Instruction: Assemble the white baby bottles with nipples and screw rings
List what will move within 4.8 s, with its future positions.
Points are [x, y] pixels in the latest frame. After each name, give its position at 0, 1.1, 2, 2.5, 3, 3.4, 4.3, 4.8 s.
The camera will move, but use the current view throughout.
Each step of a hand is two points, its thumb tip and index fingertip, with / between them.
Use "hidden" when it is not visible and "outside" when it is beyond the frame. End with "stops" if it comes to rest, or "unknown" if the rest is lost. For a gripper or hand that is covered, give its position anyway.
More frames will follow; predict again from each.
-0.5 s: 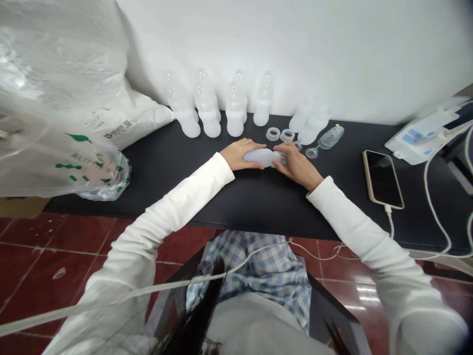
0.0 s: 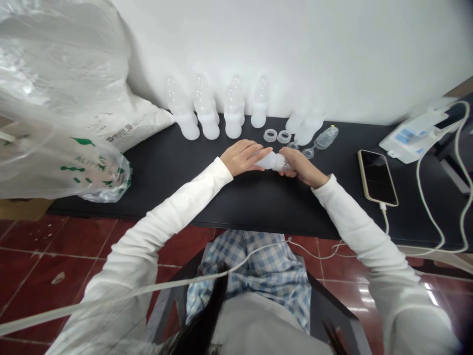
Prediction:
white baby bottle: [267, 161] [189, 127] stops
clear bottle cap: [287, 164] [177, 102] stops
white screw ring: [271, 135] [270, 136] [260, 141] [260, 141] [266, 141] [273, 146] stops
clear silicone nipple: [293, 145] hidden [294, 148] [294, 148] [278, 151] [275, 147] [271, 147] [271, 149]
left hand: [263, 169]/[270, 149] [200, 141]/[178, 127] [256, 130]/[258, 140] [254, 133]/[256, 140] [260, 134]/[261, 137] [274, 140]/[273, 140] [276, 148]/[266, 143] [274, 142]/[267, 144]
right hand: [274, 146]/[280, 158] [270, 145]/[271, 136] [289, 150]/[291, 144] [290, 151]/[294, 145] [280, 147]/[275, 144] [279, 143]/[276, 142] [269, 146]/[270, 143] [273, 143]/[272, 145]

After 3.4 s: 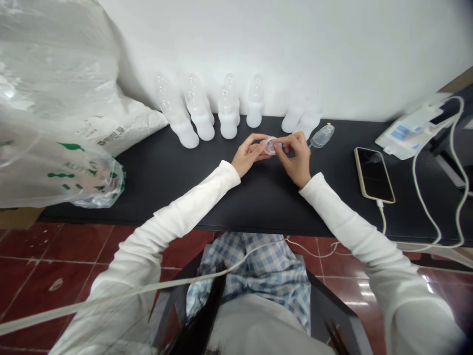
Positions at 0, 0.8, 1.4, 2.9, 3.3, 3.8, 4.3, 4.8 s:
clear silicone nipple: [271, 147] [267, 147] [267, 149] [263, 152] [265, 146] [266, 149] stops
left hand: [269, 139]/[268, 140] [272, 148]/[262, 143] [270, 142]/[262, 144] [267, 148]/[262, 149] [269, 150]/[263, 142] [269, 152]/[263, 145] [268, 146]/[262, 145] [269, 147]/[265, 146]
right hand: [275, 142]/[272, 142] [265, 146]/[266, 142] [268, 143]/[268, 145] [264, 148]/[269, 151] [264, 150]/[268, 144] [264, 151]/[272, 149] [268, 148]/[272, 148] [268, 148]/[271, 149]

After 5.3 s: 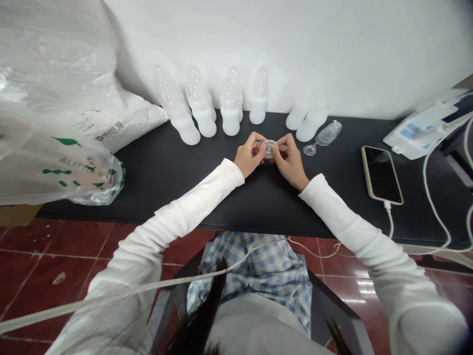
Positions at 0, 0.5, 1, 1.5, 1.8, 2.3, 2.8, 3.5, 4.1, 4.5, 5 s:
white screw ring: [269, 147] [269, 148] [270, 146] [268, 143] [272, 140] [281, 137] [302, 132] [311, 132] [279, 142] [272, 146] [273, 147]
white screw ring: hidden hidden hidden hidden [261, 147] [258, 142] [268, 136] stops
clear silicone nipple: [269, 149] [269, 150] [270, 149] [273, 138] [280, 137] [285, 135] [308, 128] [318, 130] [287, 139] [282, 147] [282, 148]
white baby bottle: [296, 115] [296, 115] [296, 115] [296, 115] [296, 115] [296, 115] [296, 115] [294, 113] [257, 145] [252, 150] [252, 151]
left hand: [272, 143]/[265, 145] [271, 148]/[264, 148] [272, 150]/[267, 144] [268, 143]/[264, 139] [262, 149]/[264, 136] [256, 149]/[259, 135] [264, 123]/[260, 100] [300, 110]/[293, 101] [266, 153]/[264, 136] [250, 132]/[256, 141] [246, 128]/[256, 143]
right hand: [270, 145]/[275, 149] [266, 147]/[275, 153] [271, 147]/[274, 147] [273, 145]/[269, 136] [275, 142]/[277, 134] [282, 137]/[283, 128] [310, 130]/[303, 128] [325, 127]/[321, 119] [285, 140]/[284, 135] [278, 154]/[281, 147] [279, 152]/[273, 148]

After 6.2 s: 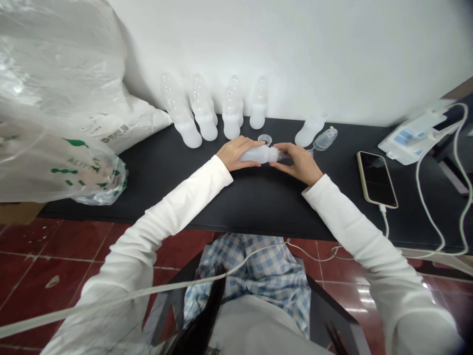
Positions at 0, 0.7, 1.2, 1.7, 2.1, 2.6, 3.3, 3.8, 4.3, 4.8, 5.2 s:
white screw ring: [273, 155] [275, 154] [270, 142] [265, 141] [268, 144] [265, 153] [273, 156] [272, 149] [276, 154] [265, 154] [220, 122]
clear silicone nipple: [282, 155] [280, 145] [279, 139] [274, 141] [278, 144] [274, 152] hidden hidden hidden hidden hidden
white baby bottle: [256, 155] [260, 150] [255, 147] [251, 144] [252, 146] [246, 156] [259, 157] [257, 152] [262, 155] [255, 155] [220, 133]
clear bottle cap: [327, 138] [327, 138] [325, 138] [345, 123] [280, 145] [275, 153] [280, 155] [283, 149] [284, 152] [272, 157] [219, 115]
left hand: [259, 166]/[263, 143] [256, 151]/[267, 146] [259, 157]/[255, 135] [255, 152]/[253, 132] [257, 155]/[257, 134] [257, 157]/[256, 149] [263, 170]/[266, 147] [261, 161]/[264, 139] [269, 164]/[270, 145] [253, 161]/[258, 145] [233, 144]/[215, 130]
right hand: [269, 164]/[272, 150] [278, 145]/[282, 164] [332, 125]/[342, 116] [360, 120]/[353, 107] [281, 152]/[280, 137] [276, 158]/[274, 149] [279, 146]/[279, 151] [277, 143]/[276, 139] [282, 137]/[278, 148] [262, 159]/[263, 153] [267, 128]/[272, 120]

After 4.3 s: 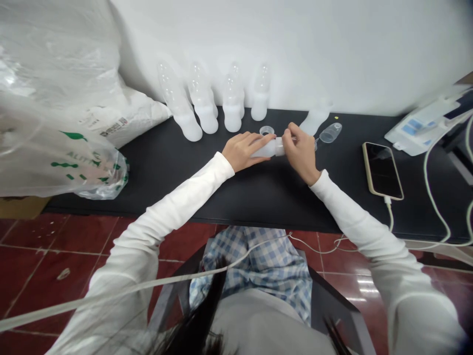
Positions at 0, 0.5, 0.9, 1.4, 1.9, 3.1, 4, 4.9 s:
white screw ring: [279, 146] [267, 147] [221, 113] [209, 114] hidden [209, 116] stops
clear silicone nipple: [312, 145] [312, 145] [312, 145] [312, 145] [312, 145] [285, 149] [273, 136] [277, 143]
white baby bottle: [265, 148] [257, 148] [221, 125] [212, 125] hidden [212, 125] stops
clear bottle cap: [287, 144] [275, 149] [219, 106] [203, 95] hidden [202, 96] stops
capped white baby bottle: [261, 94] [261, 94] [261, 94] [255, 93] [247, 91] stops
left hand: [271, 157]/[272, 137] [255, 154]/[260, 138] [234, 137]/[215, 123] [224, 133]/[199, 119] unknown
right hand: [285, 128]/[281, 140] [264, 152]/[265, 146] [269, 120]/[274, 111] [251, 113]/[257, 100] [260, 115]/[261, 107] [281, 154]/[277, 150] [270, 132]/[272, 127] [279, 138]/[274, 136]

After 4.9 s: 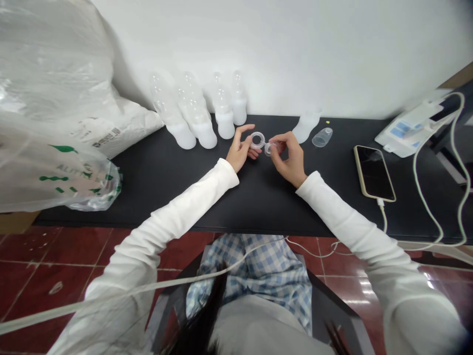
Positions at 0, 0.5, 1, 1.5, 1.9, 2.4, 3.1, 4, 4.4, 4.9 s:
white screw ring: [257, 140] [257, 135] [268, 145] [266, 146] [264, 145] [266, 147] stops
left hand: [254, 131]/[256, 129] [253, 126]/[266, 139] [264, 135]/[274, 150] [272, 151]/[262, 143] [268, 144]/[261, 141] [269, 149]/[261, 143] [268, 145]/[260, 145] [266, 147]/[263, 147] stops
right hand: [272, 144]/[267, 142] [273, 142]/[271, 136] [268, 143]/[273, 137] [262, 146]/[269, 146] [266, 146]/[265, 143] [265, 146]/[267, 147] [264, 144]/[266, 148] [262, 146]/[269, 152] stops

